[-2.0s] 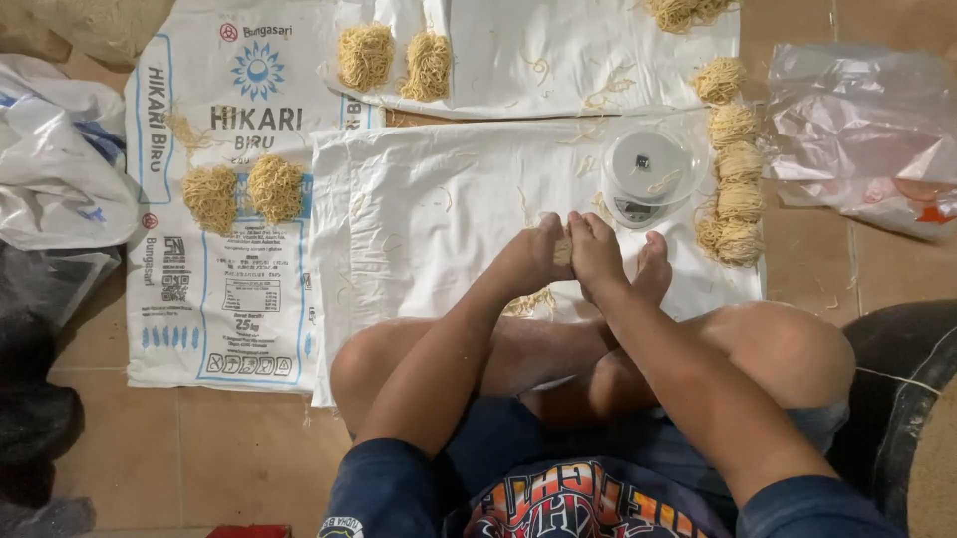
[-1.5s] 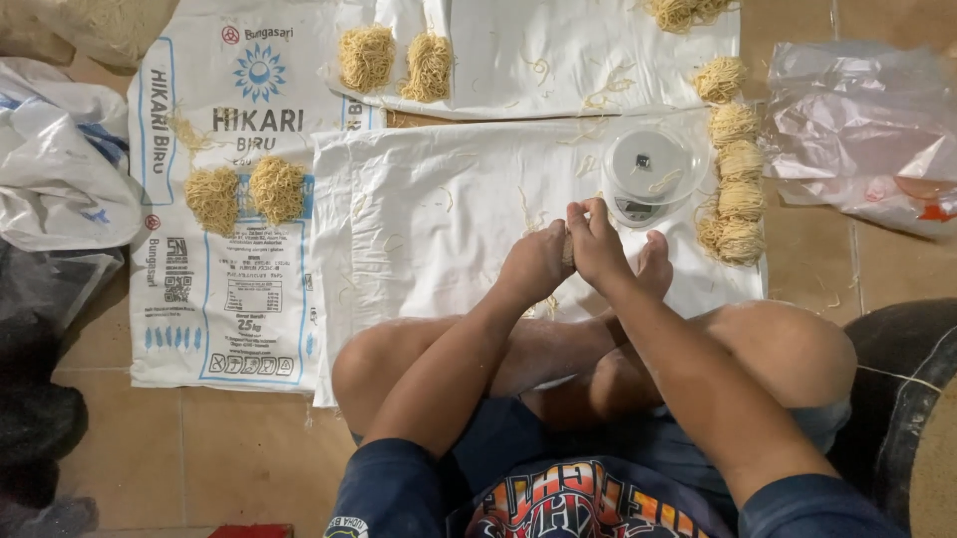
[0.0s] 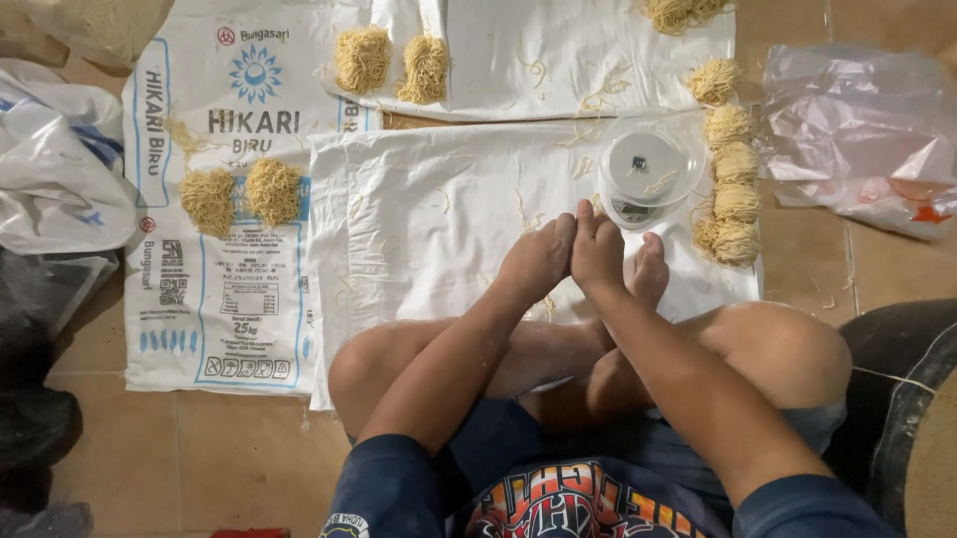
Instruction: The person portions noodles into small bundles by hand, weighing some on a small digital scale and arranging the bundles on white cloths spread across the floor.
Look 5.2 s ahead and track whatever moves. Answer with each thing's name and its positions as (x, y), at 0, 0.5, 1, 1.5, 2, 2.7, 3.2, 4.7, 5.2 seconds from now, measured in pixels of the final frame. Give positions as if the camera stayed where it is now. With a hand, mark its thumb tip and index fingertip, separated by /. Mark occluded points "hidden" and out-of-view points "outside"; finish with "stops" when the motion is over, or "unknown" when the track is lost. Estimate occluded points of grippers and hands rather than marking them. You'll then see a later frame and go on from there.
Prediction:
yellow noodle bundle: (571, 248) (572, 242) (575, 256) (577, 243) (592, 242) (560, 218) (532, 208) hidden hidden
left hand: (569, 256)/(564, 236) (571, 263)/(569, 216) (575, 262)/(567, 236) (588, 272)/(569, 223) (605, 264)/(587, 217) (568, 209)/(571, 196) (526, 179)/(537, 179) unknown
right hand: (584, 202)/(575, 234) (580, 183)/(559, 219) (581, 204)/(569, 236) (602, 191)/(588, 220) (576, 183)/(586, 213) (601, 178)/(583, 172) (522, 239)/(548, 231) (676, 144)/(705, 100) (669, 129)/(695, 92)

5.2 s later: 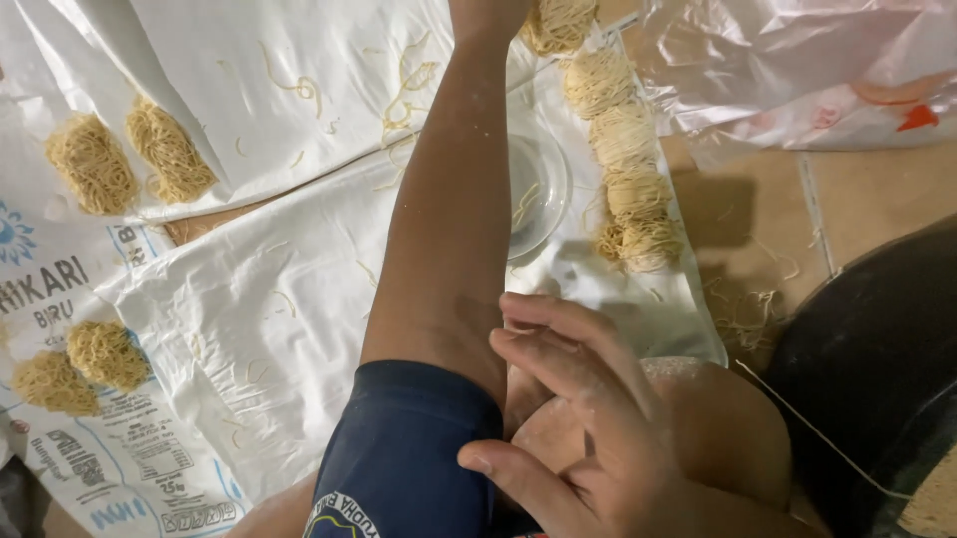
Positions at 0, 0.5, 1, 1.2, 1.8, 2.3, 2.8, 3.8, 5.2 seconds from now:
yellow noodle bundle: (108, 354) (108, 354) (108, 354) (114, 343) (120, 346) (334, 300) (433, 277) (401, 319) (430, 287)
right hand: (464, 452)/(496, 338) (472, 357)/(484, 296) (504, 312)/(505, 285) (499, 294)/(497, 270) (483, 300)/(476, 268) (486, 314)/(483, 285) stops

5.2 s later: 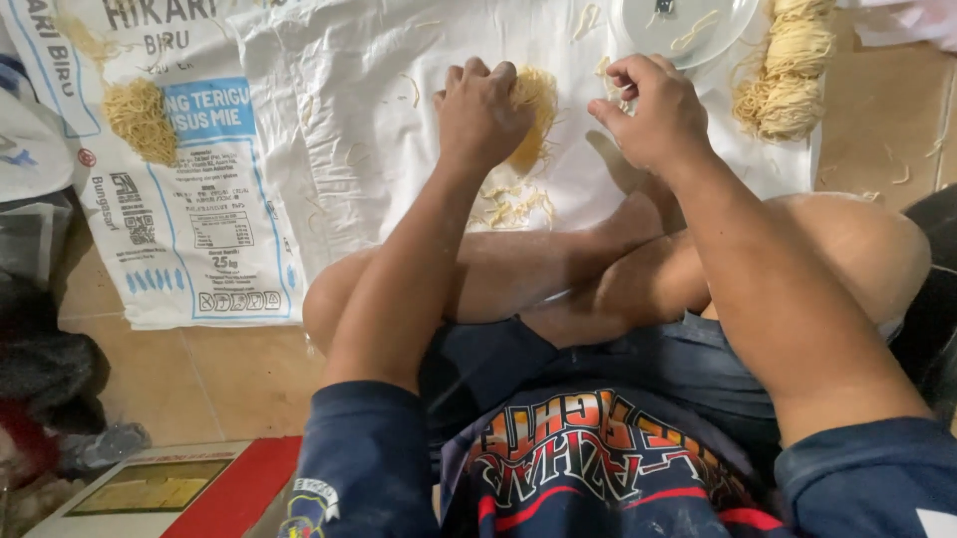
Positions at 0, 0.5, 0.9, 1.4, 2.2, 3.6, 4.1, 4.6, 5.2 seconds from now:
yellow noodle bundle: (529, 111) (535, 90) (530, 83) (540, 86) (541, 116) (554, 97) (544, 125) (553, 128) (555, 113)
left hand: (519, 103)/(507, 90) (540, 27)/outside (510, 137)/(501, 106) (529, 123)/(521, 113) (529, 142)/(528, 110) (549, 122)/(533, 95) (554, 146)/(539, 132) (555, 157)/(550, 132) (562, 160)/(556, 132)
right hand: (599, 105)/(610, 75) (606, 102)/(616, 72) (603, 101)/(615, 70) (599, 108)/(608, 79) (545, 122)/(536, 85) (577, 128)/(561, 62) (550, 110)/(537, 90) (553, 123)/(569, 110) (542, 139)/(565, 103)

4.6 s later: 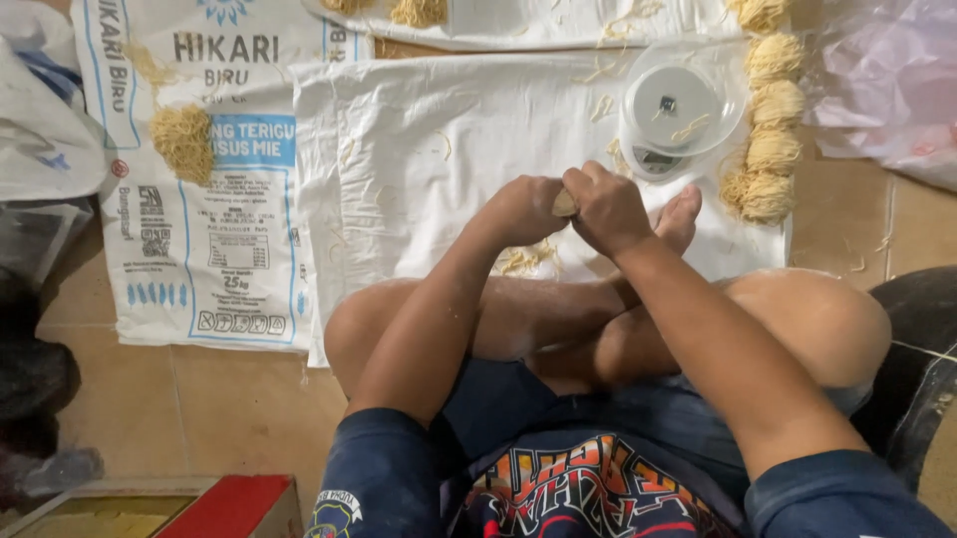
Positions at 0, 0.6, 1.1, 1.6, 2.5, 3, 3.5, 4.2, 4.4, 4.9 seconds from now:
yellow noodle bundle: (564, 203) (568, 191) (575, 202) (571, 189) (579, 188) (563, 188) (584, 190) (584, 184) stops
left hand: (565, 225)/(561, 206) (572, 228)/(567, 205) (581, 220)/(568, 199) (588, 214)/(575, 141) (582, 213)/(578, 158) (570, 192)/(565, 163) (588, 210)/(584, 150) (587, 186)/(567, 162) (600, 195)/(574, 146) (603, 171)/(598, 140)
right hand: (562, 200)/(578, 191) (553, 211)/(575, 184) (562, 153)/(560, 166) (579, 144)/(572, 165) (587, 128)/(568, 164) (575, 126)/(570, 149) (596, 113)/(573, 156) (583, 118)/(568, 162) (596, 111)/(571, 145) (623, 111)/(572, 129)

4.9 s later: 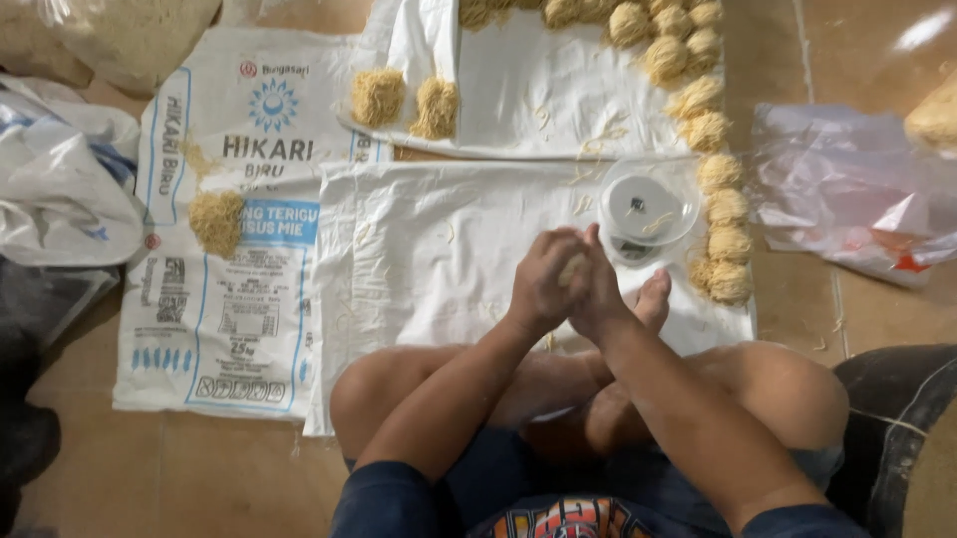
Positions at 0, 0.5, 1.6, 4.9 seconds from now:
yellow noodle bundle: (573, 272) (542, 258) (557, 276) hidden
left hand: (589, 265)/(584, 240) (530, 229)/(544, 233) (549, 233)/(548, 263) (398, 236)/(384, 217)
right hand: (603, 220)/(562, 231) (537, 275)/(537, 290) (576, 242)/(564, 259) (598, 294)/(597, 263)

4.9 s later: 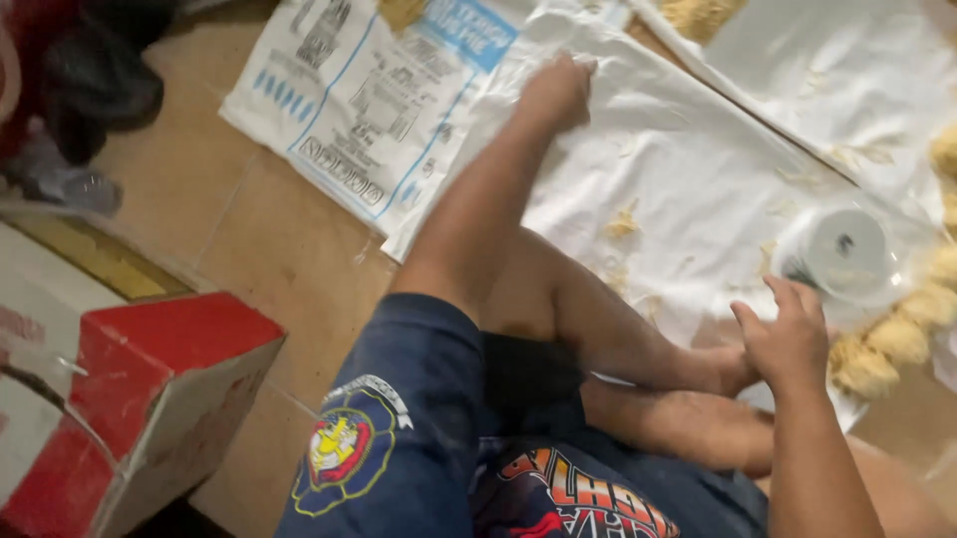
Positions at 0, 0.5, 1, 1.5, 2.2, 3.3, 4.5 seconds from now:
yellow noodle bundle: (401, 10) (461, 32) (539, 60) (644, 98) (700, 266) (850, 272) (780, 302)
right hand: (740, 310)/(768, 281) (764, 295)/(784, 275) (753, 274)/(773, 251) (772, 289)/(798, 266) (745, 308)/(760, 288) (737, 301)/(759, 287) (720, 307)/(741, 290)

